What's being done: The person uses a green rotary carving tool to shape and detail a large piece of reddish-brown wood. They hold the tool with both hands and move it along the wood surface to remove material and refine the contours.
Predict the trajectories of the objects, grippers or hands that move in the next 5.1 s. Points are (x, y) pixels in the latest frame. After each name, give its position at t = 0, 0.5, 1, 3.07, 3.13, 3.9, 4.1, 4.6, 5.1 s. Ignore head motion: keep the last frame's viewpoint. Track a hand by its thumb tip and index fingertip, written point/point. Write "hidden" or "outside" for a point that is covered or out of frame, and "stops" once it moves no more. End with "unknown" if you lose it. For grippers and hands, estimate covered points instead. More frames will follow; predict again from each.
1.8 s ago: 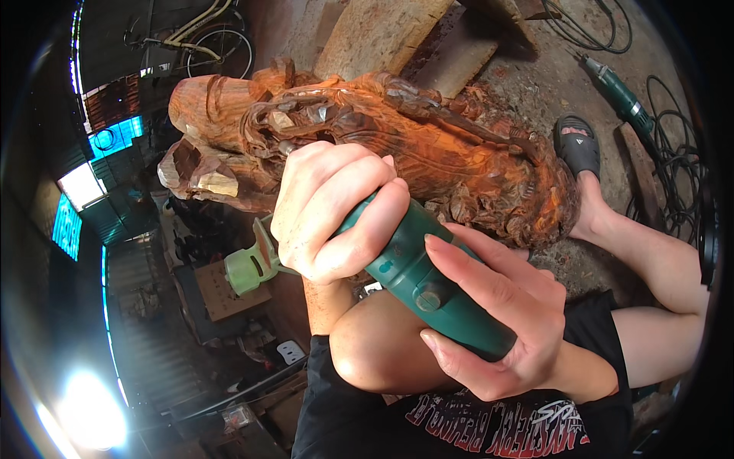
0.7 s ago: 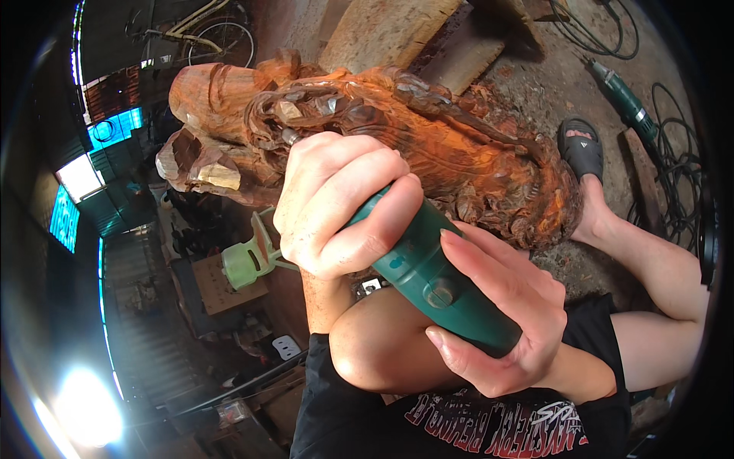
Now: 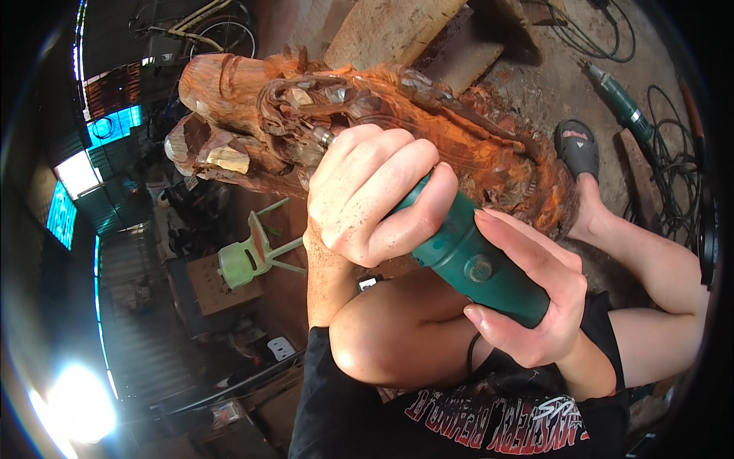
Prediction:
green rotary carving tool: (451, 232) (453, 236) (462, 239) (507, 229) (506, 229) (511, 226) (512, 225) (489, 259) (478, 264)
left hand: (429, 203)/(444, 169) (428, 200)/(447, 175) (439, 190)/(448, 168) (477, 160)/(471, 163) (477, 160)/(471, 164) (481, 165)/(474, 162) (481, 165)/(474, 162) (473, 193)/(472, 183) (468, 199)/(455, 183)
right hand: (484, 313)/(478, 219) (479, 310)/(472, 224) (486, 301)/(482, 213) (527, 272)/(516, 208) (528, 272)/(516, 208) (535, 271)/(519, 198) (538, 271)/(520, 197) (505, 308)/(496, 246) (502, 311)/(467, 278)

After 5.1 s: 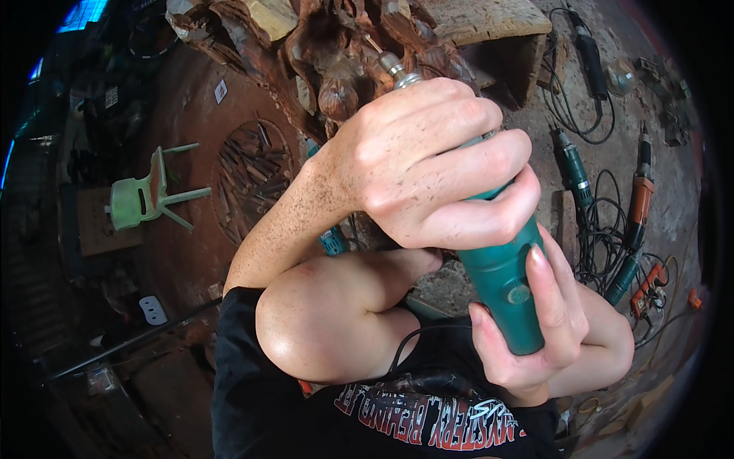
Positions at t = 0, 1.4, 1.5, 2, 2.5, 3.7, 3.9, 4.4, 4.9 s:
green rotary carving tool: (498, 252) (488, 241) (487, 237) (484, 232) (486, 243) (495, 262) (493, 264) (495, 273) (506, 267)
left hand: (496, 189)/(513, 169) (488, 163)/(509, 161) (483, 172)/(503, 163) (477, 174)/(504, 167) (482, 174)/(499, 174) (495, 157)/(516, 186) (495, 160)/(517, 190) (489, 192)/(523, 197) (495, 196)/(528, 191)
right hand: (480, 307)/(519, 260) (473, 303)/(502, 249) (481, 306)/(506, 245) (469, 313)/(504, 253) (473, 321)/(502, 261) (477, 313)/(500, 265) (475, 316)/(500, 266) (477, 323)/(507, 273) (497, 324)/(525, 254)

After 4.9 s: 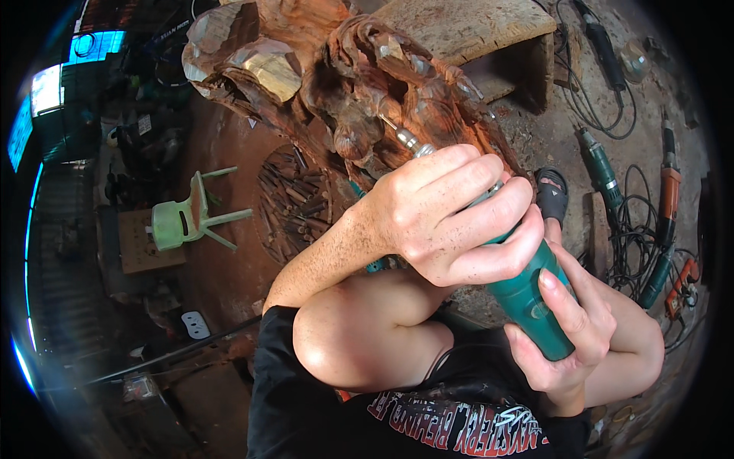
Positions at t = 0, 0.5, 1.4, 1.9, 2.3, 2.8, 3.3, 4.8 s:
green rotary carving tool: (518, 282) (516, 271) (514, 274) (515, 282) (519, 268) (523, 257) (524, 255) (504, 231)
left hand: (508, 215)/(534, 209) (502, 223)/(536, 201) (501, 225)/(532, 202) (503, 223)/(532, 211) (503, 218)/(535, 200) (503, 214)/(535, 187) (498, 215)/(532, 187) (493, 196)/(519, 172)
right hand: (515, 336)/(535, 270) (514, 331)/(539, 262) (517, 329)/(524, 303) (515, 338)/(536, 272) (519, 329)/(539, 257) (520, 324)/(543, 240) (519, 323)/(542, 240) (503, 315)/(526, 246)

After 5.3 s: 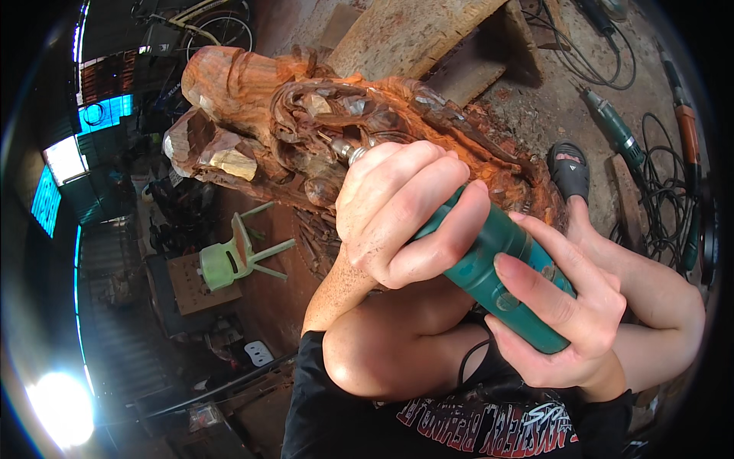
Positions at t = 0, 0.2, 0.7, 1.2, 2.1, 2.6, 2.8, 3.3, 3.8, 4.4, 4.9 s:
green rotary carving tool: (479, 247) (479, 248) (484, 252) (491, 260) (494, 282) (500, 285) (508, 293) (506, 279) (506, 277) (503, 276) (514, 281)
left hand: (470, 207)/(480, 185) (475, 202)/(483, 182) (474, 198)/(482, 182) (478, 179)/(489, 193) (486, 197)/(495, 204) (490, 206)/(500, 207) (488, 216)/(489, 215) (488, 201)/(488, 198) (489, 202)/(487, 197) (482, 203)/(477, 194) (490, 201)/(489, 200)
right hand: (507, 323)/(498, 267) (497, 316)/(494, 269) (504, 322)/(500, 262) (517, 324)/(505, 280) (514, 326)/(490, 304) (518, 335)/(498, 296) (523, 335)/(507, 304) (523, 321)/(512, 265) (546, 329)/(497, 292) (536, 327)/(495, 289) (551, 328)/(506, 297)

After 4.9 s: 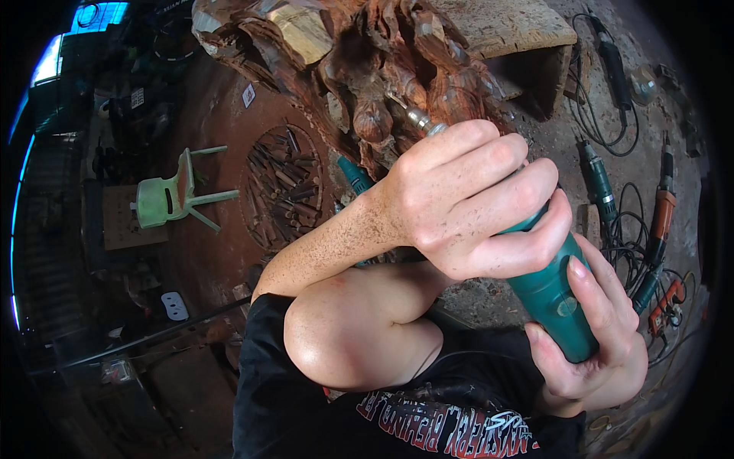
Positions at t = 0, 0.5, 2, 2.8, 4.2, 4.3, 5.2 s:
green rotary carving tool: (541, 279) (541, 277) (528, 281) (518, 230) (515, 219) (513, 220) (511, 207)
left hand: (531, 199)/(547, 196) (530, 199)/(546, 196) (528, 200)/(551, 199) (509, 154)/(544, 174) (500, 156)/(535, 163) (499, 154)/(535, 162) (504, 148)/(528, 149)
right hand: (544, 333)/(551, 290) (540, 335)/(551, 288) (510, 330)/(536, 294) (503, 321)/(529, 264) (507, 311)/(536, 247) (505, 310)/(536, 248) (502, 298)/(535, 235)

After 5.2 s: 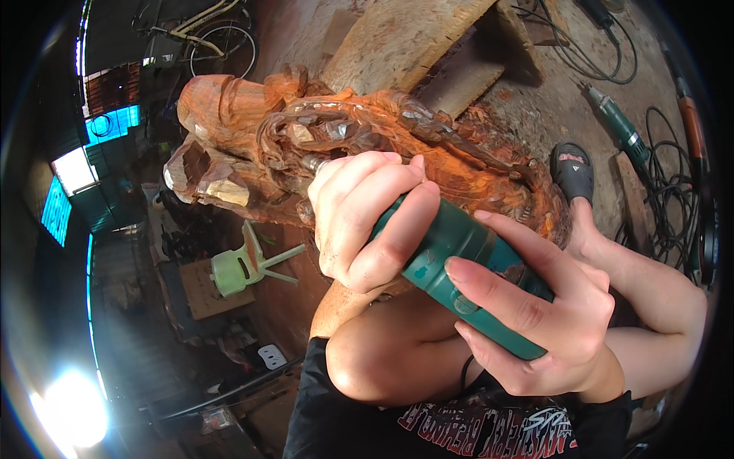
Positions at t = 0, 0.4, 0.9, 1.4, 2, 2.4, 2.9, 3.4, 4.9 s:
green rotary carving tool: (442, 241) (449, 242) (442, 251) (452, 253) (454, 265) (456, 270) (447, 260) (447, 258) (448, 251)
left hand: (438, 177)/(434, 183) (447, 205)/(455, 233) (439, 185)/(446, 207) (441, 179)/(453, 204) (456, 193)/(462, 218) (458, 196)/(464, 218) (428, 175)/(449, 208) (428, 178)/(445, 216) (452, 202)/(443, 189)
right hand: (474, 319)/(452, 270) (480, 322)/(457, 276) (472, 323)/(451, 287) (479, 323)/(462, 290) (467, 325)/(456, 298) (470, 327)/(460, 297) (466, 327)/(447, 297) (463, 321)/(447, 297) (482, 321)/(467, 263)

